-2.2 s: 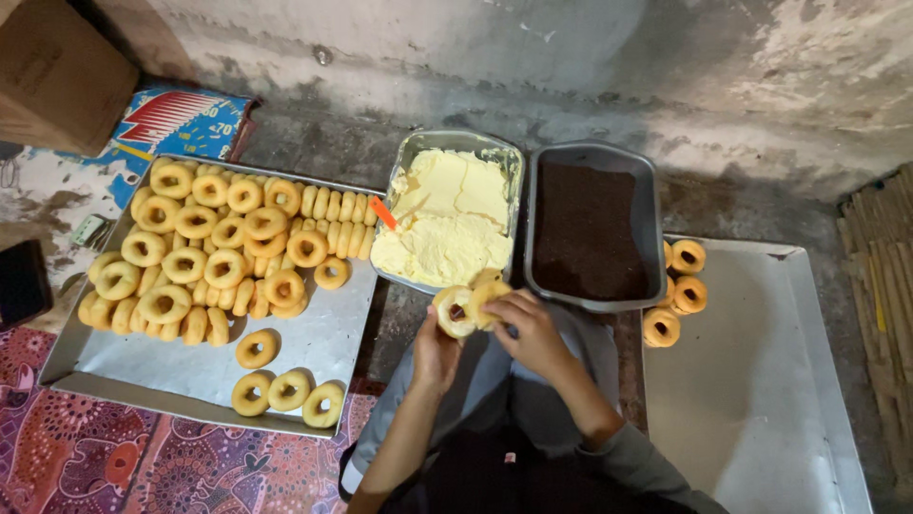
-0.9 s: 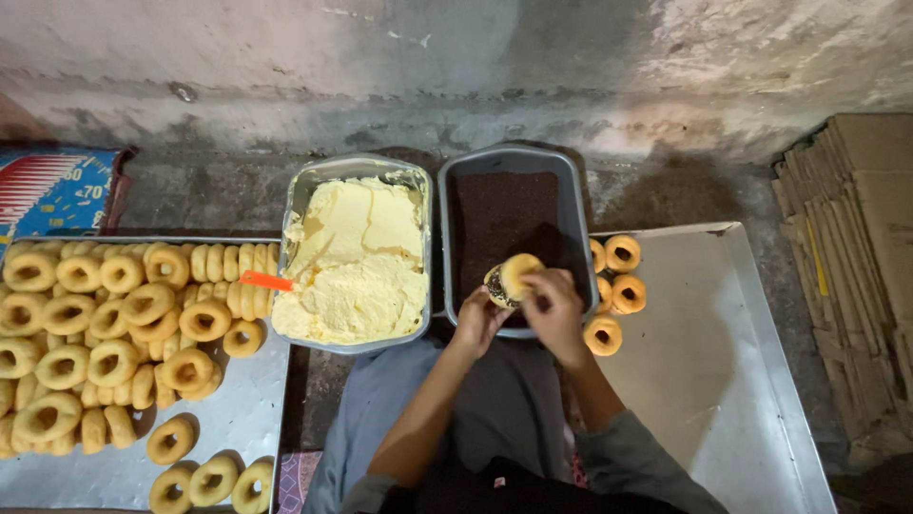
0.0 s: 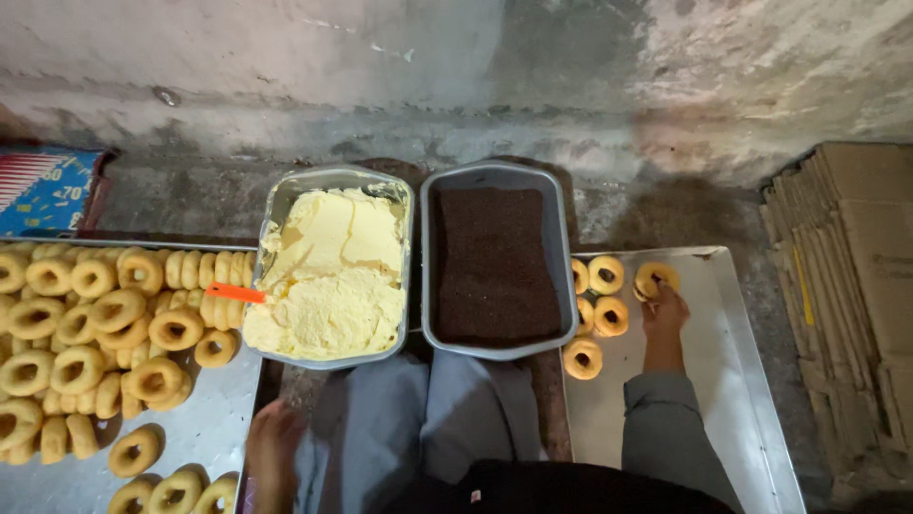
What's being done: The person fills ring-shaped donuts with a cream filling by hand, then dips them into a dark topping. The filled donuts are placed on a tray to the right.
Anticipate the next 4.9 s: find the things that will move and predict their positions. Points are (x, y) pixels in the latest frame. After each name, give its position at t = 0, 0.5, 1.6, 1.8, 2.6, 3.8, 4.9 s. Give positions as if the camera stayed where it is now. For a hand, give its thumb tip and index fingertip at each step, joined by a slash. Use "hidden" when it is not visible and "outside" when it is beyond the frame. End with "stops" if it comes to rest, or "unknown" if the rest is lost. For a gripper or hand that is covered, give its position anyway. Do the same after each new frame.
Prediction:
ring donut: (656, 280) (638, 272) stops
ring donut: (220, 500) (214, 485) (253, 450) (328, 435) (300, 420) (316, 386) (439, 335)
ring donut: (175, 495) (176, 492) (255, 434) (307, 431) (296, 413) (303, 357) (488, 316)
left hand: (277, 407)/(280, 396) (237, 457)/(191, 447) (255, 428)/(226, 439) (330, 420)/(313, 408) (278, 411)/(303, 393) (286, 383)/(313, 365) (435, 327)/(446, 329)
right hand: (664, 270)/(666, 270) (655, 268)/(691, 271) (428, 411)/(423, 391) (328, 479)/(312, 461) (326, 418)/(314, 405) (320, 373)/(312, 365) (497, 316)/(495, 304)

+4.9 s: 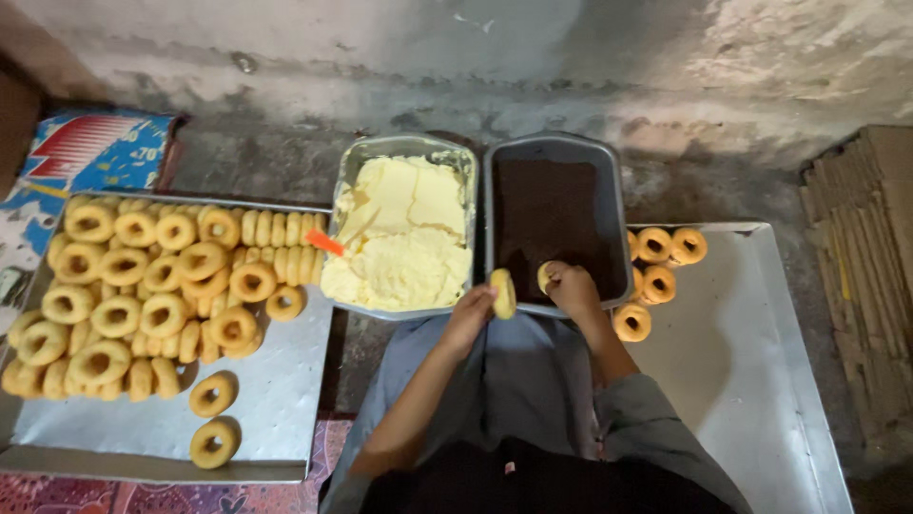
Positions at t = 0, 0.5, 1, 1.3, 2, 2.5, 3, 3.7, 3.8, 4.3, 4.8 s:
ring donut: (502, 293) (532, 263) (555, 265) (663, 303) hidden hidden hidden hidden hidden hidden hidden
ring donut: (549, 277) (582, 267) (565, 253) (668, 297) (660, 321) stops
ring donut: (213, 444) (213, 444) (213, 444) (213, 444) (213, 440) (287, 386) (437, 384) (395, 351) (389, 343) stops
ring donut: (213, 395) (213, 395) (213, 395) (213, 395) (213, 395) (270, 354) (472, 324) (405, 314) (403, 280) (387, 310) (386, 309)
left hand: (497, 286)/(505, 290) (521, 258)/(529, 266) (537, 257)/(552, 254) (545, 274)/(530, 241) (231, 426)/(171, 432) (303, 388)/(277, 350) (434, 399)/(433, 338) (364, 346)/(382, 335) (358, 342)/(382, 333) (349, 340)/(374, 323) (358, 339)/(379, 322)
right hand: (551, 281)/(549, 269) (595, 271)/(595, 257) (586, 256)/(594, 245) (682, 305)/(676, 299) (678, 319)/(706, 331) (569, 321)/(578, 311) (472, 319)/(477, 298) (404, 335)/(400, 321) (404, 303)/(395, 292) (391, 333)/(384, 324) (393, 332)/(385, 324)

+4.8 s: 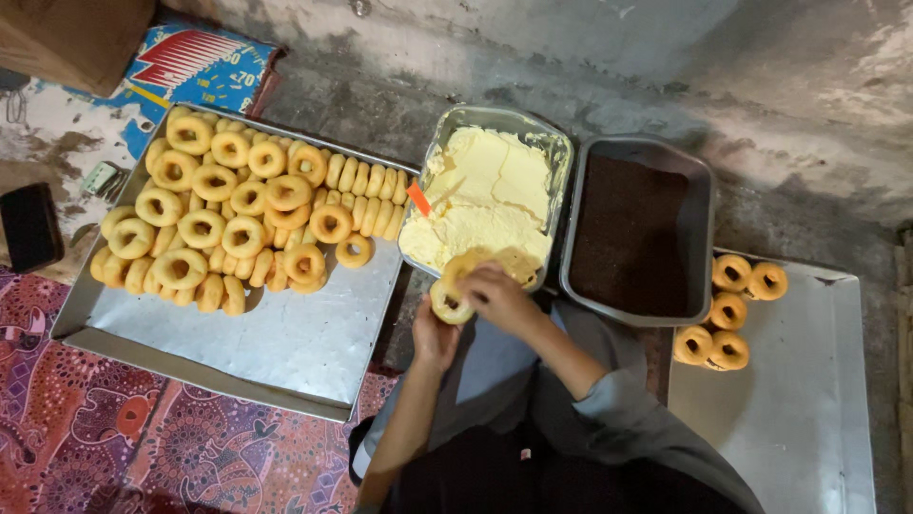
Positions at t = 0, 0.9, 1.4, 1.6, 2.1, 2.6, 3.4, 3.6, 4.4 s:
ring donut: (451, 301) (562, 286) (637, 259) (644, 255) (689, 264) (811, 335) hidden hidden hidden
ring donut: (465, 273) (590, 259) (659, 275) (664, 259) (669, 270) (790, 334) (756, 314) stops
left hand: (424, 297)/(447, 285) (522, 282)/(540, 276) (613, 270)/(608, 261) (596, 253)/(613, 253) (632, 258)/(643, 269) (463, 317)/(455, 301) (283, 349)/(238, 362) (291, 382)/(266, 402) (195, 356)/(142, 382)
right hand: (466, 296)/(461, 287) (593, 278)/(594, 265) (684, 281)/(680, 267) (673, 272)/(678, 254) (692, 279)/(683, 267) (797, 332)/(799, 329) (748, 328)/(792, 333) (705, 347)/(738, 343) (599, 342)/(604, 330)

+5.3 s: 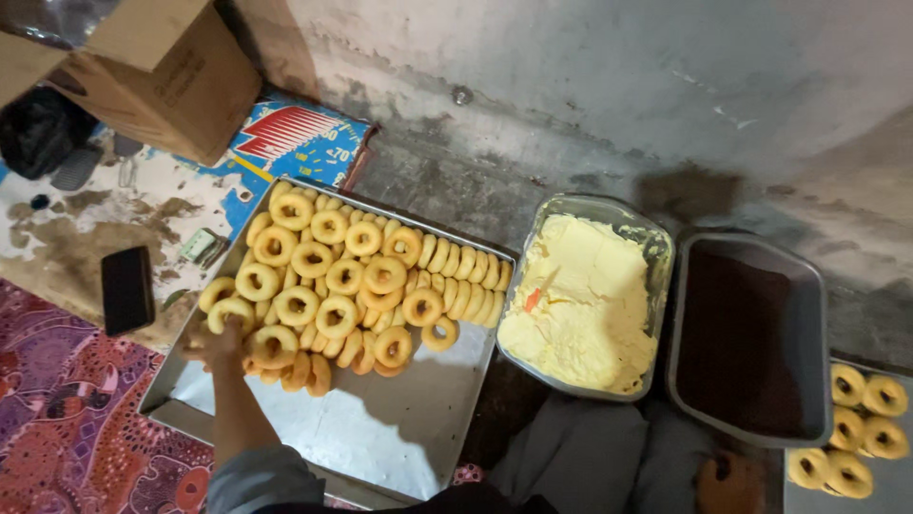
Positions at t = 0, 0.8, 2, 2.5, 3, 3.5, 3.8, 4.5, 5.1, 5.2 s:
ring donut: (230, 317) (387, 359) (540, 395) (544, 395) (555, 394) (652, 403) (739, 377) (790, 381) hidden hidden
ring donut: (272, 346) (402, 343) (578, 382) (579, 390) (590, 396) (726, 368) (771, 378) (799, 378) outside outside
bunch of ring donuts: (292, 371) (386, 413) (375, 411) stops
left hand: (238, 305)/(192, 317) (394, 365)/(367, 362) (511, 384)/(539, 373) (518, 386)/(544, 372) (530, 388)/(554, 374) (635, 395)/(649, 391) (744, 388)/(734, 371) (761, 370)/(764, 368) (483, 436)/(466, 421) (476, 424)/(440, 412)
right hand: (708, 448)/(723, 446) (694, 433)/(706, 418) (581, 405)/(575, 388) (579, 417)/(574, 398) (588, 420)/(583, 401) (726, 377)/(735, 364) (797, 386)/(789, 374) (832, 396)/(819, 375) outside outside

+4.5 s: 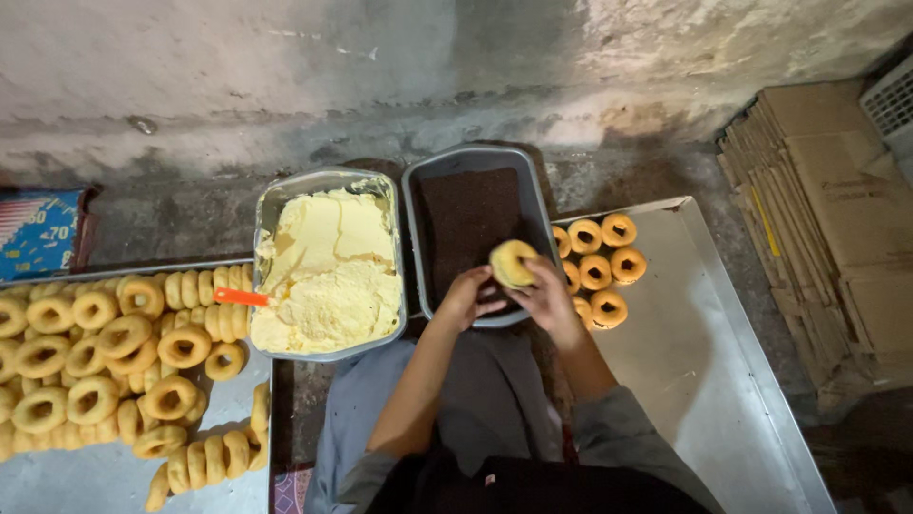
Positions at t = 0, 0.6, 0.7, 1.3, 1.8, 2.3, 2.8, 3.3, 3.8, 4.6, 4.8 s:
ring donut: (515, 263) (638, 307) stops
ring donut: (258, 448) (250, 445) (249, 439) (243, 455) (262, 457) (332, 385) (339, 373) (337, 371) (344, 367) (474, 292) (470, 273)
ring donut: (237, 453) (237, 453) (237, 453) (213, 465) (267, 456) (322, 394) (325, 344) (316, 373) (325, 373) (510, 274) (508, 273)
ring donut: (215, 458) (215, 458) (215, 458) (215, 458) (219, 468) (226, 488) stops
left hand: (484, 269)/(493, 266) (273, 444)/(246, 440) (266, 436)/(216, 445) (279, 462)/(261, 450) (251, 461)/(232, 462) (303, 386)/(324, 373) (295, 380)/(320, 358) (301, 381)/(325, 356) (313, 374)/(333, 352) (472, 297)/(469, 286) (460, 268)/(466, 276)
right hand: (533, 267)/(527, 253) (645, 296)/(646, 300) (647, 297)/(655, 304) (486, 325)/(497, 312) (376, 391)/(375, 370) (330, 425)/(313, 396) (341, 369)/(323, 358) (333, 390)/(315, 379) (344, 393)/(327, 383) (527, 268)/(524, 262) (523, 273)/(519, 259)

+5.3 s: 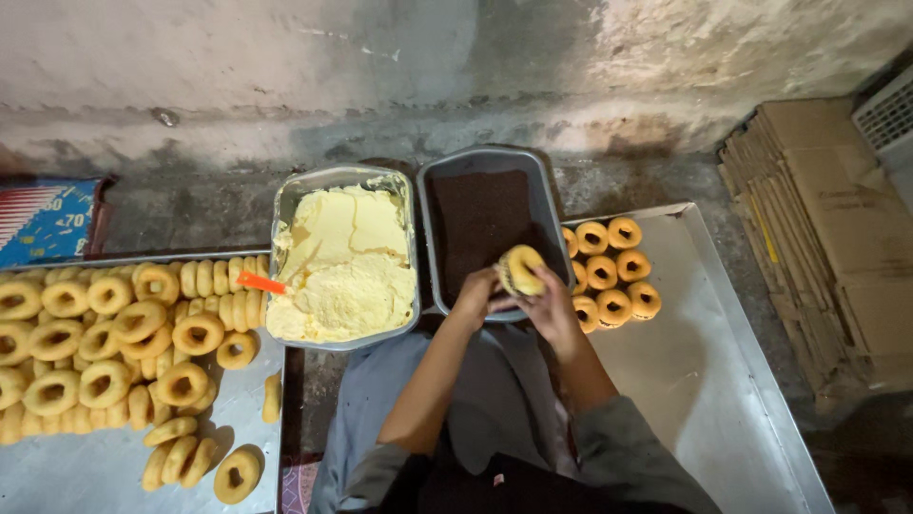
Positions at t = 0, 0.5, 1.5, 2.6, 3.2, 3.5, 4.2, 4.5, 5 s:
ring donut: (514, 274) (595, 368) hidden hidden hidden hidden hidden hidden hidden
ring donut: (526, 268) (596, 363) (577, 366) stops
ring donut: (271, 398) (268, 394) (373, 404) (345, 369) (348, 370) (351, 378) (364, 379) (344, 383) (370, 384)
ring donut: (237, 350) (237, 350) (367, 365) (343, 335) (332, 357) (379, 339) (389, 379) (407, 366) (431, 374)
left hand: (499, 267)/(512, 266) (282, 401)/(287, 398) (370, 404)/(363, 369) (309, 373)/(333, 354) (318, 374)/(337, 356) (319, 385)/(337, 366) (328, 384)/(354, 368) (302, 390)/(326, 375) (328, 385)/(355, 370)
right hand: (542, 267)/(533, 261) (606, 351)/(603, 356) (414, 371)/(410, 341) (357, 346)/(351, 339) (331, 370)/(326, 352) (406, 334)/(393, 321) (414, 379)/(398, 363) (419, 366)/(406, 354) (458, 351)/(429, 346)

